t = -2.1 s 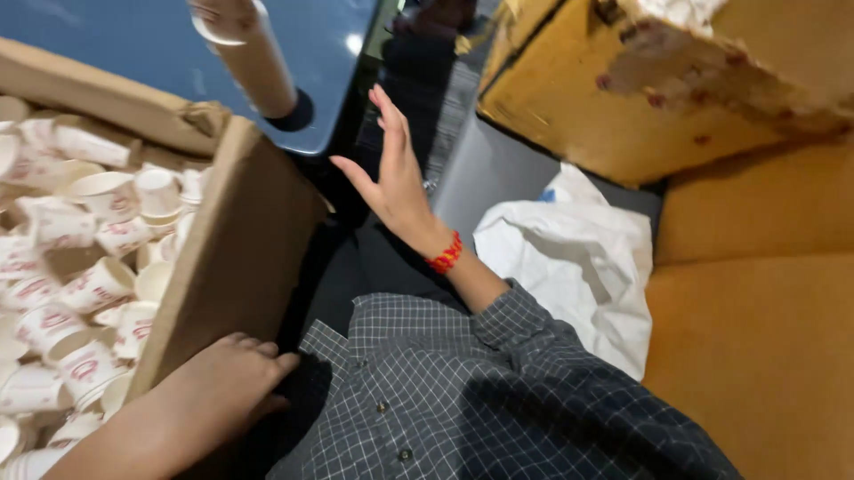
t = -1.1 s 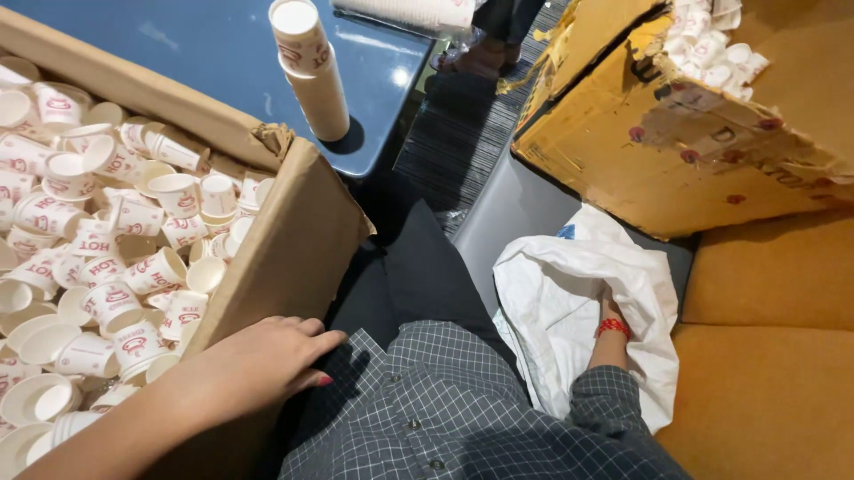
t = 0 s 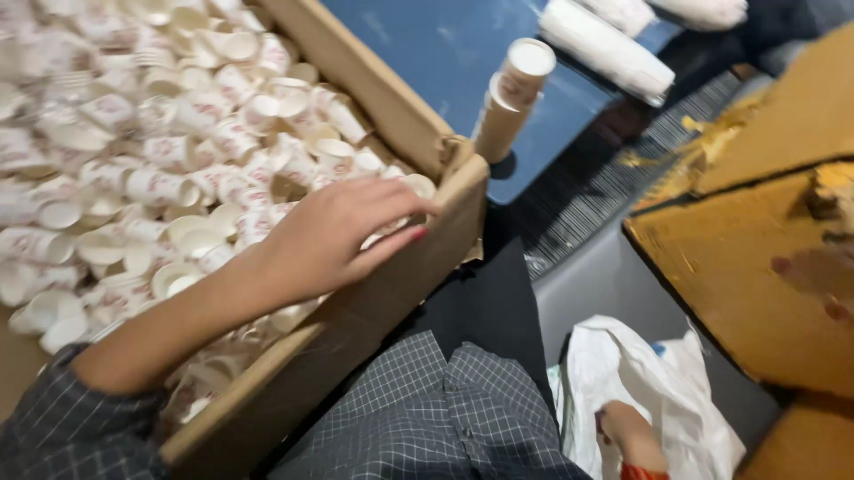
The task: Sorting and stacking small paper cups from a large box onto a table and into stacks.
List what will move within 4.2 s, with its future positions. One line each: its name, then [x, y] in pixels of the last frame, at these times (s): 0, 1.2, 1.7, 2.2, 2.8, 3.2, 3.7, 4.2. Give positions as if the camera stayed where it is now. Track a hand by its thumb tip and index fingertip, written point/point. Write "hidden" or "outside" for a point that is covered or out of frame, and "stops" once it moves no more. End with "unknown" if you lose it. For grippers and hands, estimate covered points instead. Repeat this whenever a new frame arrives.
clear plastic sleeve: hidden [185, 89] [226, 39] [431, 281] [445, 288] [448, 285] [475, 291] [528, 300]
white plastic bag: [643, 397] [657, 396] [657, 396] [657, 396] [657, 396] [692, 406] [682, 414] [703, 402]
left hand: [413, 241]/[427, 220] [188, 129]/[165, 97] [213, 45]/[214, 35] [416, 309]/[455, 289] [454, 350]/[466, 343] [464, 355]/[472, 348] [457, 346]/[490, 339] [465, 355]/[513, 349]
right hand: [598, 418]/[603, 428] [499, 339]/[501, 309] [488, 281]/[487, 267] [475, 300]/[464, 280] [613, 356]/[663, 357] [673, 328]/[726, 337] [623, 340]/[640, 341] [553, 249]/[546, 217]

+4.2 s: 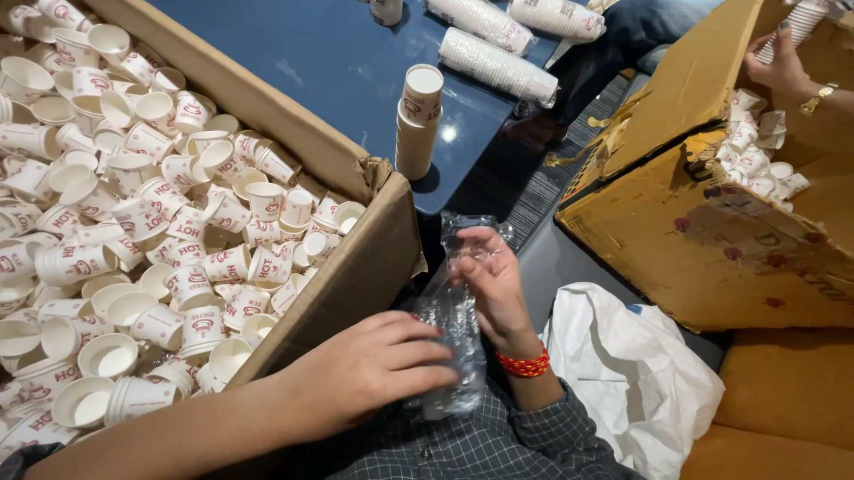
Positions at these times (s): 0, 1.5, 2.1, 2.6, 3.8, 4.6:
clear plastic sleeve: [456, 317] [500, 328] [465, 239] [397, 71] [391, 40] [428, 72]
left hand: [405, 390]/[449, 370] [445, 235]/[448, 220] [431, 155]/[430, 155] [396, 73]/[402, 73] [384, 97]/[392, 101] [397, 111]/[388, 108]
right hand: [470, 263]/[459, 234] [473, 216]/[465, 207] [450, 121]/[454, 117] [455, 94]/[455, 85] [440, 122]/[437, 121] [430, 149]/[435, 143]

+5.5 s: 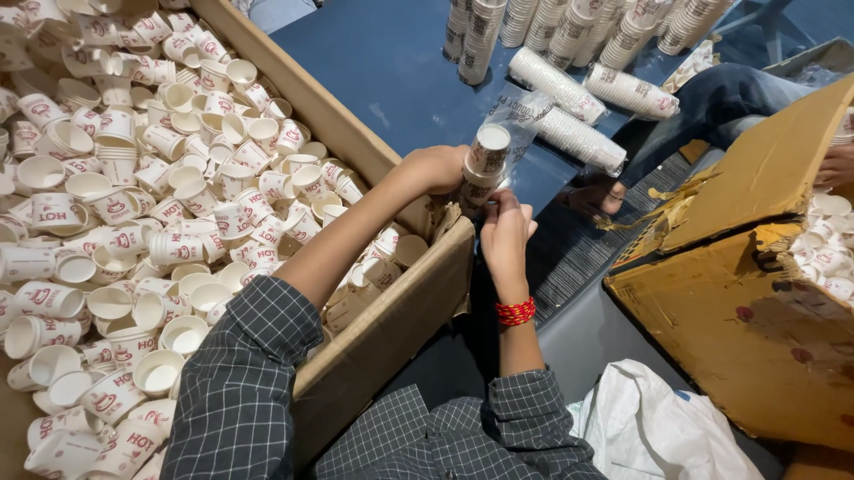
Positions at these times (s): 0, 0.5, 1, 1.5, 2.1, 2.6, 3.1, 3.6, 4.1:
tall stack of paper cups: [484, 169] [544, 239] [539, 299] [536, 287] [512, 307] [474, 340] [514, 296] [467, 317] [463, 344]
clear plastic sleeve: [500, 144] [520, 281] [452, 327] [456, 308] [474, 326] [469, 358] [514, 307] [483, 321] [492, 335]
left hand: [476, 171]/[469, 167] [522, 194]/[515, 183] [534, 249]/[538, 223] [537, 269]/[538, 239] [530, 308]/[565, 227] [497, 362]/[532, 256] [498, 309]/[490, 242] [504, 342]/[493, 245] [502, 353]/[496, 246]
right hand: [490, 206]/[489, 197] [568, 202]/[559, 203] [554, 289]/[557, 252] [534, 284]/[584, 223] [576, 267]/[593, 268] [539, 311]/[551, 308] [553, 307]/[552, 300] [537, 309]/[546, 308] [543, 311]/[547, 307]

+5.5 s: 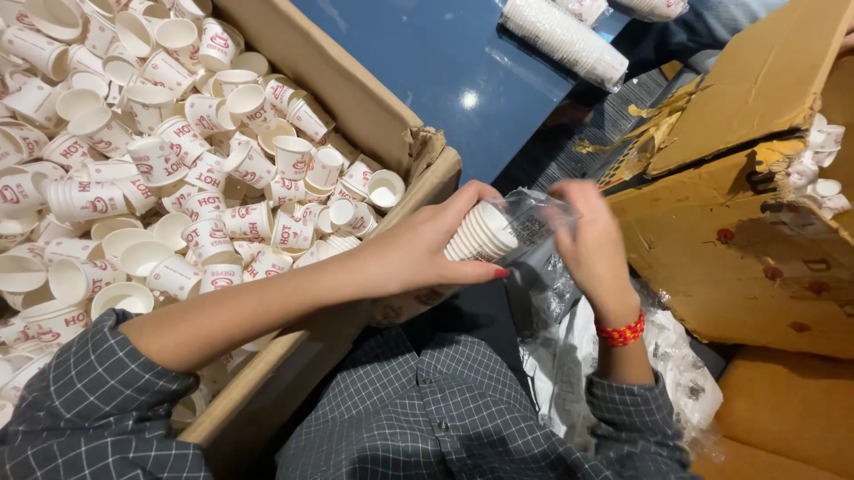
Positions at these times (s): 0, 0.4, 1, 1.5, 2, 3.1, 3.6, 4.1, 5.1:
tall stack of paper cups: [447, 253] [463, 243] [475, 239] [504, 239] [460, 271] outside outside stops
clear plastic sleeve: [480, 240] [484, 236] [491, 233] [521, 231] [451, 280] outside outside stops
bunch of clear plastic sleeves: [660, 367] [631, 354] [630, 371] [647, 346] stops
left hand: [500, 274]/[503, 212] [499, 268]/[500, 192] [493, 267]/[503, 199] [496, 254]/[494, 202] [494, 264]/[503, 208] [443, 343]/[443, 308] [393, 185]/[423, 163] [277, 249]/[256, 185] [363, 203]/[381, 199]
right hand: [545, 228]/[553, 204] [549, 331]/[547, 318] [636, 373]/[668, 362] [734, 326]/[742, 311] [466, 285]/[465, 210] [474, 15]/outside [463, 71]/[490, 22] [465, 102]/[464, 82] [438, 222]/[431, 155]

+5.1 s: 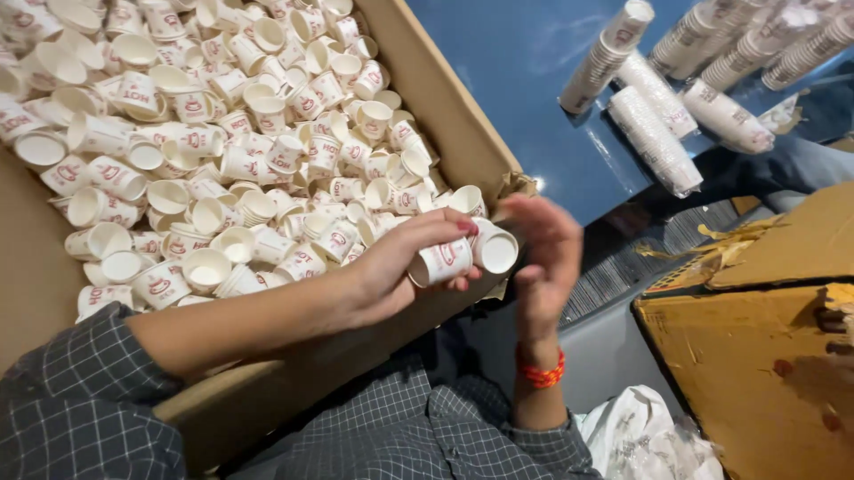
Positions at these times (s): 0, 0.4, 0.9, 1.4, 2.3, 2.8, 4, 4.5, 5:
short stack of paper cups: [491, 248] [502, 266] [489, 277] [482, 282] [558, 188] [558, 188] [570, 209] [569, 197] [568, 195]
white printed paper cup: [440, 261] [452, 282] [442, 315] [367, 369] [335, 395] [325, 403] [575, 201] [575, 190] [571, 184]
left hand: [459, 224]/[474, 226] [461, 238]/[476, 236] [465, 245]/[490, 235] [466, 245]/[491, 244] [447, 212]/[480, 249] [451, 219]/[482, 257] [392, 254]/[393, 220] [381, 243]/[399, 212] [468, 231]/[469, 185]
right hand: [520, 262]/[531, 203] [475, 289]/[520, 224] [496, 325]/[491, 284] [459, 302]/[466, 274] [336, 439]/[317, 409] [322, 420]/[306, 414] [551, 192]/[581, 184] [549, 190]/[573, 189] [460, 276]/[496, 221]

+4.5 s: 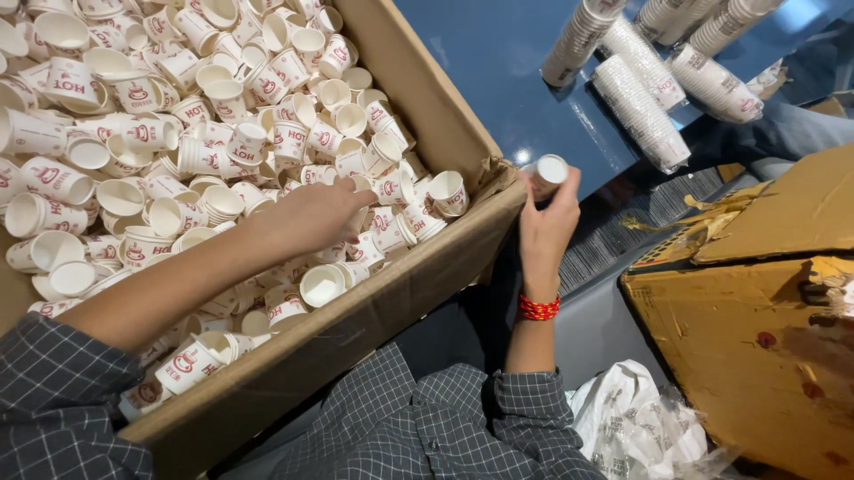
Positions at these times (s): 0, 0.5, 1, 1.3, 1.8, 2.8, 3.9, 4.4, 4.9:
nested white paper cups: hidden [408, 258] [573, 160] [549, 172] [554, 169] [554, 169] hidden hidden hidden
white printed paper cup: hidden hidden hidden hidden hidden [474, 251] [553, 171] stops
white printed paper cup: hidden hidden hidden hidden [400, 231] [451, 281] [479, 274] [511, 266] [594, 189]
white printed paper cup: hidden hidden hidden hidden hidden [421, 280] [433, 262] [447, 264] [457, 271]
left hand: [351, 237]/[369, 204] [432, 228]/[433, 178] [451, 241]/[454, 196] [396, 226]/[395, 188] [385, 273]/[397, 205] [438, 261]/[453, 268] [456, 266]/[466, 250] [454, 246]/[477, 242] [466, 300]/[481, 249]
right hand: [524, 173]/[548, 171] [430, 274]/[466, 213] [556, 170]/[585, 157] [529, 180]/[551, 166] [580, 198]/[608, 179] [447, 283]/[468, 233] [534, 188]/[580, 161] [467, 294]/[514, 258] [565, 182]/[615, 171]

